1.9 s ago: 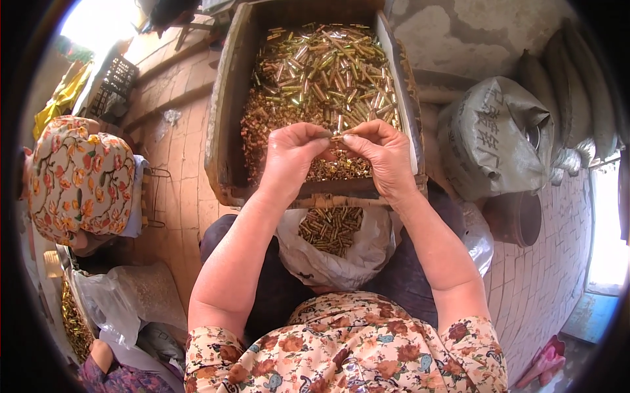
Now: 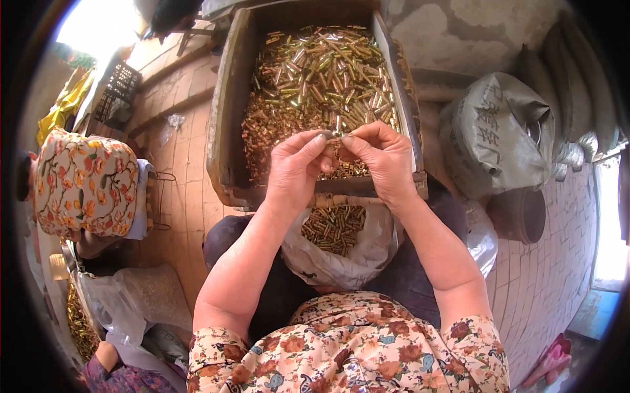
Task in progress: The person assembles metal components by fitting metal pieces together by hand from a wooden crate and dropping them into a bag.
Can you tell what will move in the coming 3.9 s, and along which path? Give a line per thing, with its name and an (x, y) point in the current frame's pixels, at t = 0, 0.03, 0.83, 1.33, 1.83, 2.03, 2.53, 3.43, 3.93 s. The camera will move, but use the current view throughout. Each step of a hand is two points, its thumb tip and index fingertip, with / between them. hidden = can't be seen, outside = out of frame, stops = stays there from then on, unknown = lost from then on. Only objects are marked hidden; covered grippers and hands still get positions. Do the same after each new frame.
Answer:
brass-colored metal sleeve: (334, 140) (333, 141) (337, 142) (336, 145) (341, 146) (345, 164) hidden hidden hidden
left hand: (319, 138)/(326, 133) (318, 138)/(325, 133) (324, 142)/(334, 136) (320, 142)/(329, 138) (329, 146)/(335, 143) (335, 168)/(339, 164) (323, 149)/(324, 142) (327, 146)/(332, 143) (331, 148)/(338, 141)
right hand: (349, 138)/(351, 138) (348, 138)/(351, 138) (354, 140)/(354, 138) (351, 141)/(351, 140) (353, 142)/(355, 140) (356, 158)/(357, 156) (367, 152)/(363, 145) (364, 141)/(359, 132) (366, 145)/(363, 134)

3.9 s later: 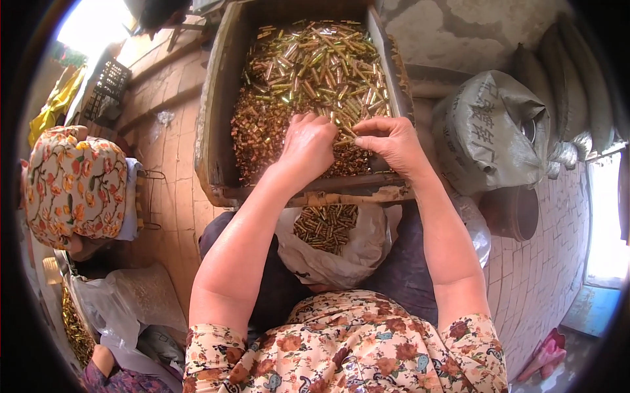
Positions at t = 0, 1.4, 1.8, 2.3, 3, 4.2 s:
brass-colored metal sleeve: (351, 135) (342, 134) (340, 134) (341, 141) (338, 148) (343, 185)
left hand: (323, 146)/(330, 138) (326, 135)/(330, 131) (327, 135)/(330, 132) (328, 145)/(332, 133) (324, 150)/(330, 143) (329, 182)/(331, 178)
right hand: (359, 142)/(356, 131) (355, 131)/(353, 125) (353, 131)/(353, 126) (356, 137)/(355, 131) (354, 143)/(351, 138) (352, 184)/(349, 179)

